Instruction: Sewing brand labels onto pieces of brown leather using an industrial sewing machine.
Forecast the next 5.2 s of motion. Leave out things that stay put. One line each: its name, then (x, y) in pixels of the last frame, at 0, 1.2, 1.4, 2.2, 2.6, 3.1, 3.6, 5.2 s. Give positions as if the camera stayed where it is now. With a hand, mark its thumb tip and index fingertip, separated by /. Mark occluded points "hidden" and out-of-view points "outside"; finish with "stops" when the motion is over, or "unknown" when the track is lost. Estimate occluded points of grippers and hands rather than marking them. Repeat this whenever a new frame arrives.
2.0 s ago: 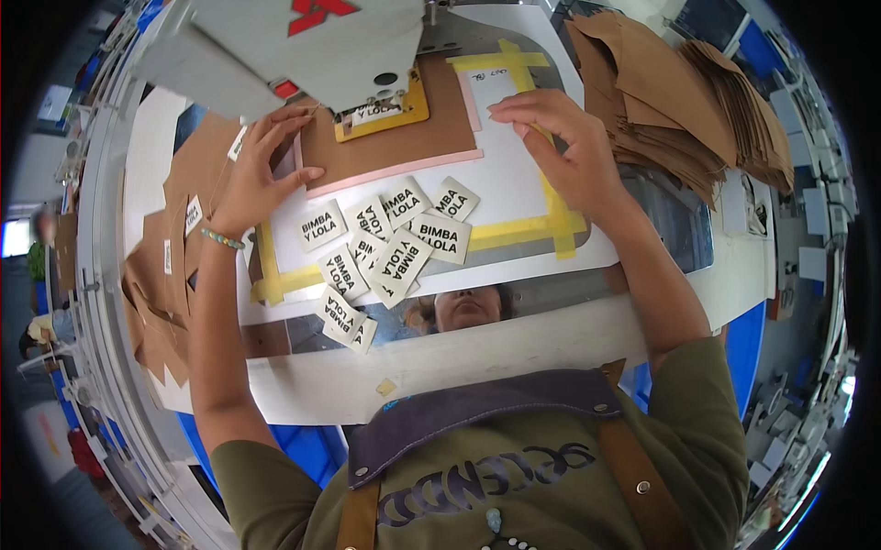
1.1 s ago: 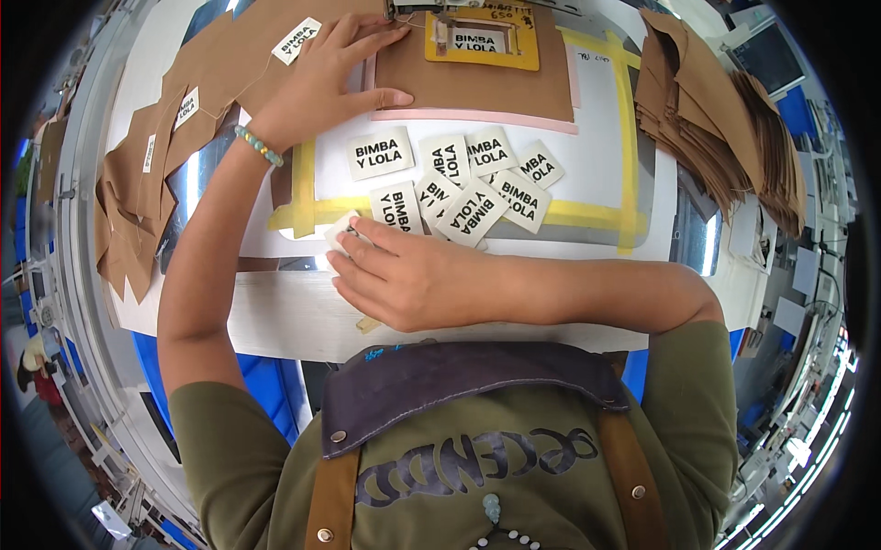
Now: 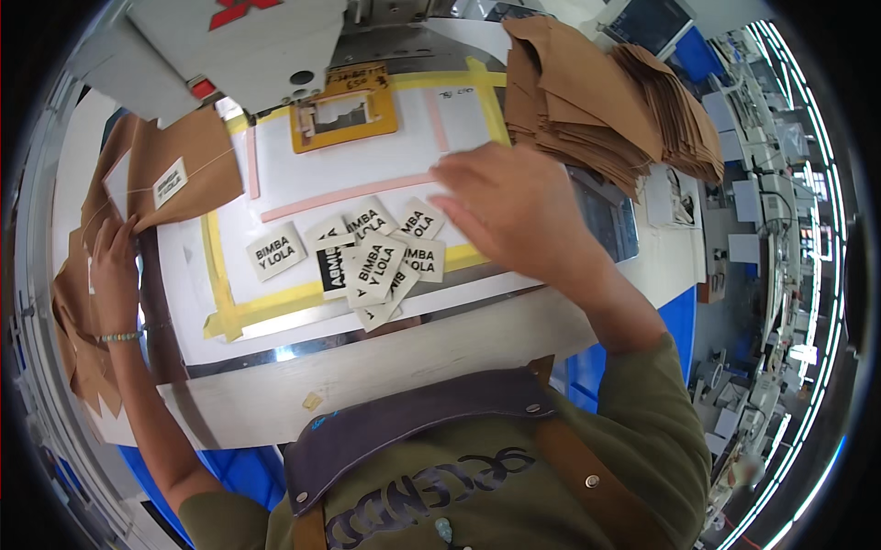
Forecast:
brown leather piece: (585, 80) (577, 72) (539, 62) (430, 97) (359, 130) (340, 141) stops
brown leather piece: hidden (97, 240) (91, 266) stops
left hand: (123, 241)/(130, 215) (112, 229)/(95, 218) (196, 198)/(174, 155) (301, 242)/(317, 193) (310, 238)/(315, 177) (278, 247)/(278, 192) (255, 243)/(261, 215) (266, 249)/(279, 202)
right hand: (447, 203)/(448, 179) (615, 78)/(613, 63) (515, 103)/(504, 85) (424, 179)/(409, 170) (371, 185)/(362, 173) (433, 201)/(425, 143) (443, 199)/(423, 145) (440, 199)/(422, 159)

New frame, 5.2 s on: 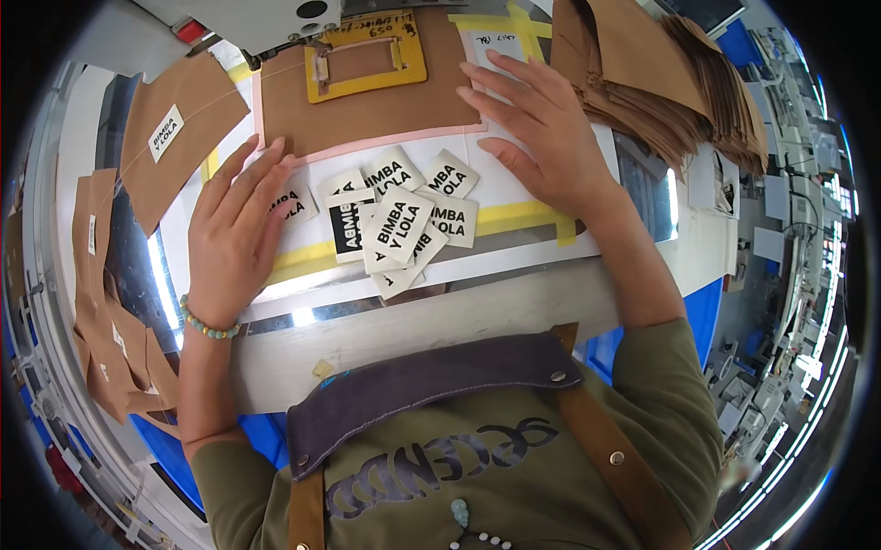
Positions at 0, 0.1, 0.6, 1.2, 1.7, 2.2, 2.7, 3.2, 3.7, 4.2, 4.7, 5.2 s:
white BIMBA Y LOLA label: (396, 224) (396, 224) (396, 224) (396, 224) (384, 220) (363, 238) (362, 156) (449, 154) (480, 154) (404, 91) (357, 65) (361, 59)
left hand: (275, 204)/(289, 152) (274, 205)/(284, 152) (277, 202)/(285, 144) (280, 198)/(282, 147) (304, 225)/(309, 178) (370, 244)/(383, 214) (309, 195)/(311, 138) (291, 194)/(285, 129) (285, 201)/(285, 134) (270, 182)/(265, 121) (329, 159)/(342, 89) (338, 136)/(343, 76)
right hand: (474, 153)/(456, 107) (472, 156)/(453, 109) (466, 165)/(449, 110) (469, 162)/(454, 117) (432, 222)/(409, 210) (402, 231)/(405, 216) (395, 143)/(386, 139) (464, 127)/(418, 110) (505, 137)/(447, 96) (422, 70)/(404, 66) (375, 46)/(368, 46) (408, 107)/(403, 74)

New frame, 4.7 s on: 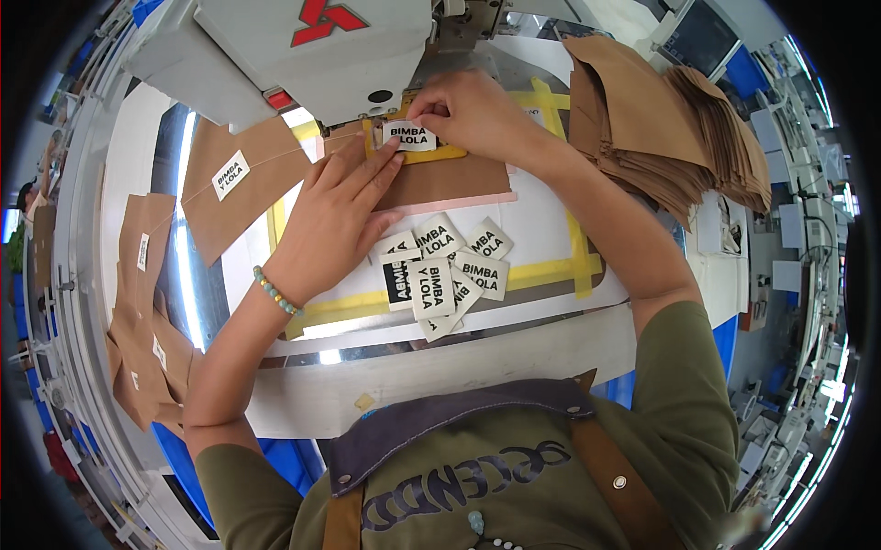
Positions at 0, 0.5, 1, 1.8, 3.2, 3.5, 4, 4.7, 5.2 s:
white BIMBA Y LOLA label: (409, 136) (413, 132) (404, 135) (407, 136) (407, 115) (406, 125) (412, 125) (406, 119) (406, 119)
left hand: (383, 217)/(397, 157) (392, 198)/(397, 145) (375, 187)/(380, 147) (476, 361)/(516, 252) (340, 179)/(358, 140) (378, 163)/(398, 136) (393, 164)/(412, 137) (379, 147)/(400, 129) (326, 162)/(320, 134)
right hand: (423, 118)/(416, 116) (452, 176)/(447, 145) (438, 162)/(416, 145) (437, 160)/(402, 149) (526, 110)/(508, 95) (552, 106)/(538, 91) (555, 106)/(542, 92) (550, 108)/(537, 96) (547, 119)/(533, 107)

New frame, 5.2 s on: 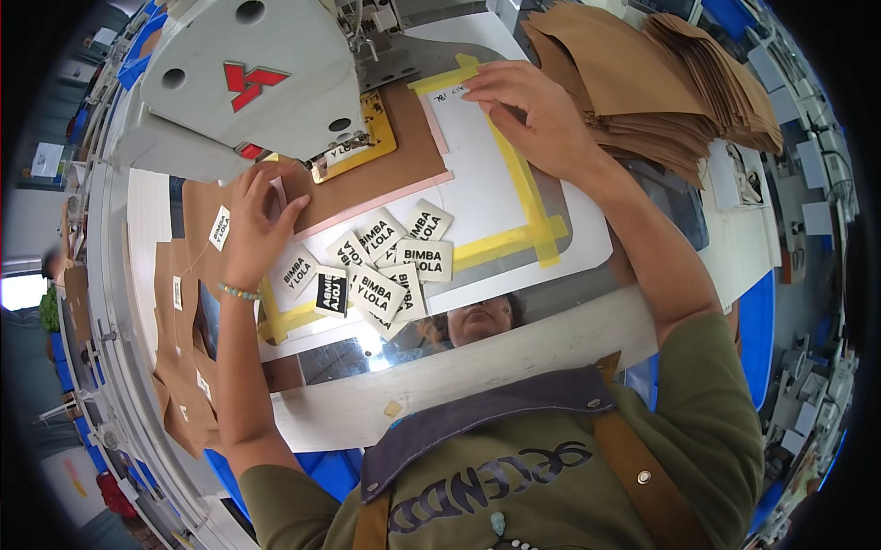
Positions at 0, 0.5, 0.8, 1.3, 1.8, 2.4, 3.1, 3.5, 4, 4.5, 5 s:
brown leather piece: (361, 162) (361, 162) (373, 165) (241, 233) (237, 237) (222, 241) (222, 241) (222, 241) (222, 241) (237, 232) (242, 235)
white BIMBA Y LOLA label: (344, 151) (344, 151) (359, 160) (240, 242) (240, 242) (222, 244) (222, 244) (222, 244) (222, 244) (236, 236) (239, 240)
left hand: (299, 200)/(288, 176) (300, 220)/(284, 181) (320, 210)/(314, 198) (223, 288)/(218, 283) (240, 256)/(212, 226) (228, 268)/(190, 256) (215, 290)/(197, 260) outside outside (244, 241)/(221, 225) (237, 257)/(200, 227)
right hand: (489, 106)/(472, 98) (632, 54)/(606, 26) (618, 112)/(600, 75) (612, 111)/(596, 77) (615, 110)/(602, 77) (618, 102)/(607, 82) (619, 92)/(612, 75) (620, 91)/(616, 81) stops

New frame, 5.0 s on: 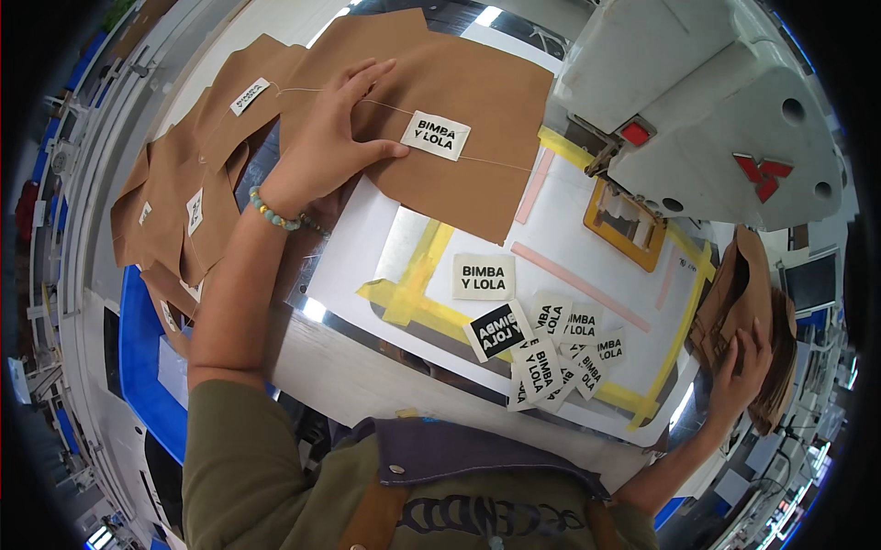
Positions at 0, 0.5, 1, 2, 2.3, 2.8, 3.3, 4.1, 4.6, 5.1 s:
brown leather piece: (443, 135) (431, 155) (430, 124) (430, 121) (430, 120) (432, 119) (430, 122) (426, 137) (414, 140) (414, 140)
white BIMBA Y LOLA label: (435, 135) (428, 158) (430, 125) (431, 123) (430, 121) (431, 120) (428, 123) (429, 146) (413, 148) (413, 148)
left hand: (397, 140)/(395, 71) (376, 104)/(372, 61) (351, 80)/(359, 41) (348, 79)/(350, 33) (346, 79)/(347, 32) (344, 80)/(346, 34) (339, 81)/(341, 33) (459, 152)/(460, 100) (482, 160)/(479, 107) (487, 156)/(484, 106)
right hand: (740, 342)/(745, 331) (739, 340)/(743, 329) (739, 340)/(744, 329) (737, 341)/(742, 330) (737, 342)/(742, 331) (736, 341)/(742, 331) (736, 342)/(742, 331) (745, 325)/(749, 319) (750, 314)/(754, 309) (750, 313)/(754, 308)

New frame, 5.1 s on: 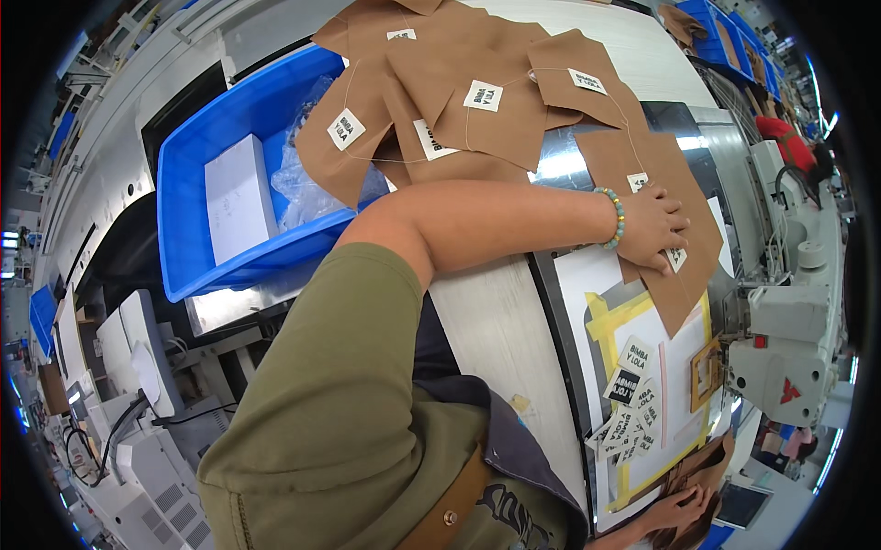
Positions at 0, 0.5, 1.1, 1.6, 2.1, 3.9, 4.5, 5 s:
brown leather piece: (585, 82) (585, 82) (585, 82) (585, 82) (585, 82) (611, 78) (613, 81) (612, 86)
left hand: (665, 277)/(681, 246) (665, 275)/(682, 244) (718, 211)/(722, 196) unknown

